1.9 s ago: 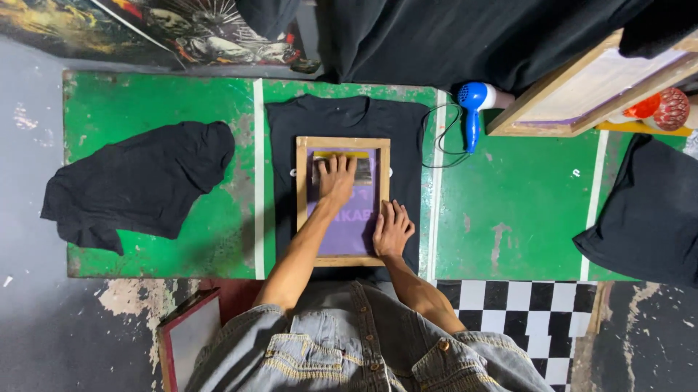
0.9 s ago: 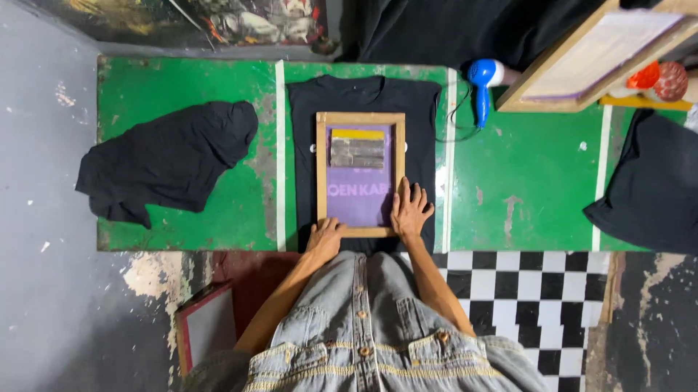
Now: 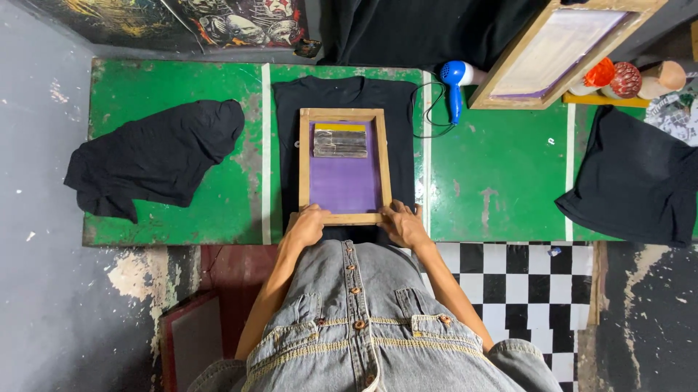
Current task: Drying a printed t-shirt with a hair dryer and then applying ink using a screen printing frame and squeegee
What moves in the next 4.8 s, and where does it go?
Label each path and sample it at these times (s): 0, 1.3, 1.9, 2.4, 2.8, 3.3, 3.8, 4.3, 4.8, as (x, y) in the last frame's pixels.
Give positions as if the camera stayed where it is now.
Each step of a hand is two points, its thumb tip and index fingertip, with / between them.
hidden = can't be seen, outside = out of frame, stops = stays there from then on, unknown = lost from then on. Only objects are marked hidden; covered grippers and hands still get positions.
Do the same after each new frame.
squeegee with yellow blade: (339, 140) (339, 140) (339, 140) (350, 128) (349, 139) (349, 200) (350, 134) (350, 203) (348, 127)
left hand: (323, 225)/(325, 219) (321, 220)/(329, 212) (331, 167)/(340, 145) (346, 147)/(354, 119) (349, 150)/(353, 135) (345, 210)/(345, 205) (347, 144)/(350, 130) (347, 212)/(350, 197) (346, 137)/(351, 125)
right hand: (380, 226)/(380, 213) (379, 224)/(380, 213) (391, 160)/(393, 149) (387, 157)/(386, 145) (387, 158)/(386, 147) (388, 158)/(387, 148) stops

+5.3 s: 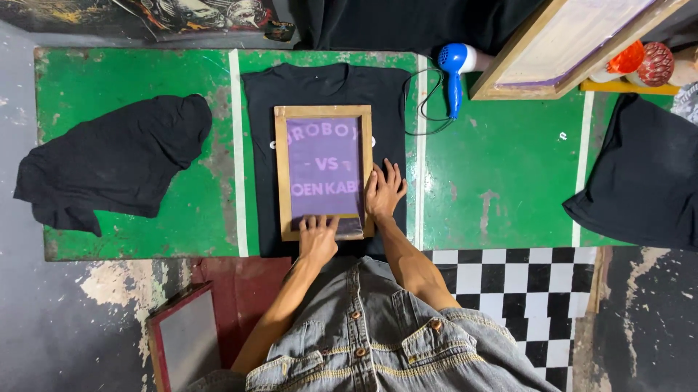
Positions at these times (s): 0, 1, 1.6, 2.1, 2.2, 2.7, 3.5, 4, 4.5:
squeegee with yellow blade: (332, 226) (330, 213) (335, 133) (329, 220) (329, 223) (324, 142) (306, 147) stops
left hand: (328, 236)/(335, 217) (328, 223)/(335, 201) (332, 146)/(334, 129) (326, 229)/(333, 209) (327, 234)/(333, 216) (322, 153)/(327, 135) (310, 204)/(315, 175) (306, 237)/(305, 225) (304, 234)/(296, 228)
right hand: (373, 172)/(372, 164) (374, 169)/(371, 162) (374, 170)/(373, 164) (373, 169)/(371, 162) (373, 170)/(372, 162) (373, 172)/(373, 164) (367, 178)/(370, 171) (354, 245)/(352, 223) (355, 240)/(351, 227)

